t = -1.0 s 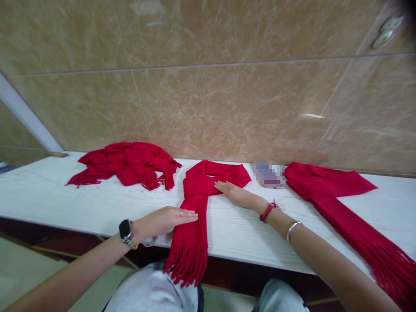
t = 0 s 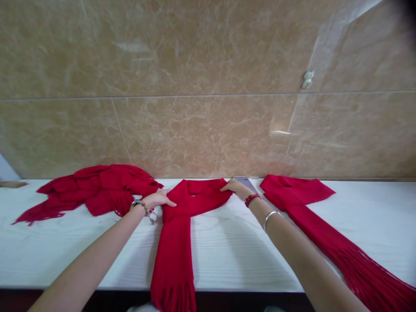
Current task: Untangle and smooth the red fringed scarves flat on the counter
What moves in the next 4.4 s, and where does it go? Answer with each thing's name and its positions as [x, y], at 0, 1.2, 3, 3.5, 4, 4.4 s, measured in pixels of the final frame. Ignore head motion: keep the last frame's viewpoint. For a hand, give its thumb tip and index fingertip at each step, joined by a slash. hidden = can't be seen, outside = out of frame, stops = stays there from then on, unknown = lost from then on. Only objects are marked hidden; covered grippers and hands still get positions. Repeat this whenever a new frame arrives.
folded red fringed scarf: [179, 221] [300, 194] hidden [300, 213] [316, 214] [313, 210]
left hand: [178, 206]/[180, 194] [284, 172]/[275, 167] unknown
right hand: [217, 187]/[219, 186] [338, 155]/[335, 151] unknown

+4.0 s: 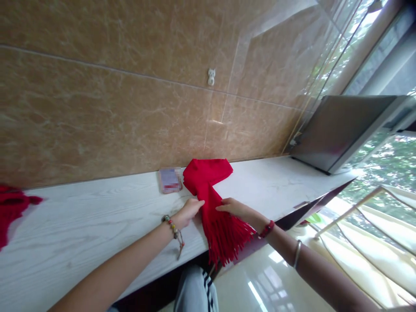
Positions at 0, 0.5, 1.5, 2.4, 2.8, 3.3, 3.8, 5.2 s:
folded red fringed scarf: [210, 198] [210, 197] [204, 180] [196, 190] [198, 190] [200, 190] [201, 191] [192, 176]
left hand: [207, 201]/[205, 203] [211, 213]/[210, 208] [190, 199]/[198, 185] [195, 199]/[201, 190] [200, 198]/[205, 197] [201, 197]/[206, 198] [200, 195]/[204, 196] [174, 198]/[183, 195]
right hand: [215, 209]/[215, 211] [228, 210]/[226, 195] [202, 200]/[201, 188] [209, 213]/[208, 203] [213, 210]/[213, 211] [214, 212]/[214, 215] [219, 213]/[218, 215] [189, 187]/[193, 180]

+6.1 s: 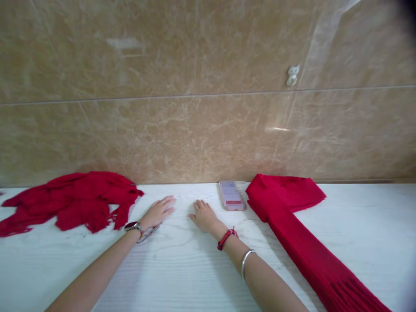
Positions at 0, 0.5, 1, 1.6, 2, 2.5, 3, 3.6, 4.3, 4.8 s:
left hand: [172, 209]/[175, 200] [174, 209]/[175, 198] [174, 210]/[175, 199] [176, 211]/[174, 197] [177, 212]/[175, 197] [162, 207]/[163, 194] [102, 206]/[94, 197] [99, 206]/[97, 197] [94, 205]/[94, 195] [96, 205]/[96, 194]
right hand: [189, 214]/[193, 204] [190, 212]/[193, 201] [191, 213]/[194, 203] [190, 212]/[191, 200] [189, 211]/[190, 200] [188, 212]/[188, 202] [163, 205]/[162, 197] [128, 200]/[125, 198] [125, 205]/[122, 201] [123, 206]/[121, 207]

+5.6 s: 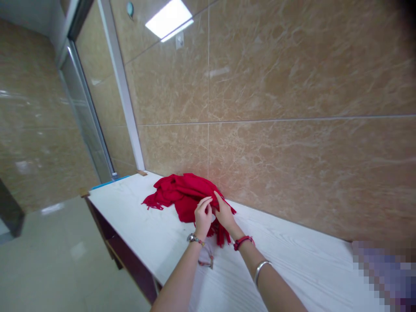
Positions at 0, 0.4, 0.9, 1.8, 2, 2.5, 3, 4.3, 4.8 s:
crumpled red fringed scarf: [203, 191] [209, 195] [313, 256] [318, 259] [336, 268] [314, 262] [308, 261] [315, 267] [319, 268]
left hand: [208, 205]/[214, 200] [224, 215]/[232, 207] [230, 219]/[226, 202] [236, 221]/[239, 214] [219, 216]/[219, 206] [278, 259]/[287, 253] [251, 238]/[262, 229] [274, 249]/[283, 237] [267, 245]/[276, 238]
right hand: [216, 209]/[213, 192] [236, 207]/[231, 205] outside [376, 272]/[358, 253] outside [340, 274]/[340, 252] [336, 281]/[329, 273] [333, 288]/[320, 283] [344, 291]/[335, 288]

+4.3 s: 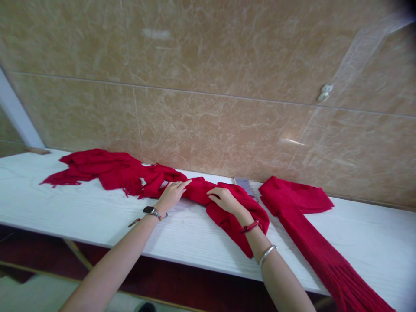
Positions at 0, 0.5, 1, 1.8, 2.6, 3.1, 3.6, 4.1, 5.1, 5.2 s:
crumpled red fringed scarf: [208, 193] [210, 192] [225, 177] [202, 198] [204, 207] [208, 210] [205, 208] [205, 209] [202, 198] [203, 200]
left hand: [186, 189]/[192, 181] [180, 187]/[187, 182] [165, 178]/[168, 178] [172, 189]/[173, 188] [189, 196]/[190, 197] [194, 204]/[196, 204] [188, 192]/[188, 188] [184, 193]/[182, 191] [184, 174]/[181, 172] [182, 169]/[178, 168]
right hand: [210, 197]/[205, 197] [213, 196]/[211, 197] [282, 155]/[279, 160] [212, 184]/[202, 182] [204, 192]/[197, 186] [203, 196]/[197, 196] [202, 192]/[199, 193] [201, 192]/[199, 194] [220, 167]/[223, 172] [223, 171]/[223, 173]

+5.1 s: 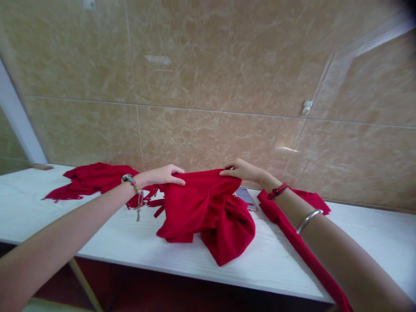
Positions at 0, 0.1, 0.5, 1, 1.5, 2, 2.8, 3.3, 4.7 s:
crumpled red fringed scarf: [203, 206] [204, 208] [199, 213] [207, 216] stops
left hand: [186, 183]/[182, 182] [184, 178]/[180, 178] [178, 176]/[175, 178] [210, 187]/[210, 190] [206, 188]/[203, 191] [202, 185]/[200, 188] [195, 189]/[197, 182] [198, 202]/[202, 199] [212, 197]/[213, 195]
right hand: [218, 176]/[222, 180] [221, 179]/[222, 181] [216, 196]/[216, 197] [218, 194]/[214, 195] [224, 192]/[221, 192] [238, 190]/[234, 188] [224, 197]/[219, 192] [222, 197]/[220, 200] [227, 189]/[228, 191]

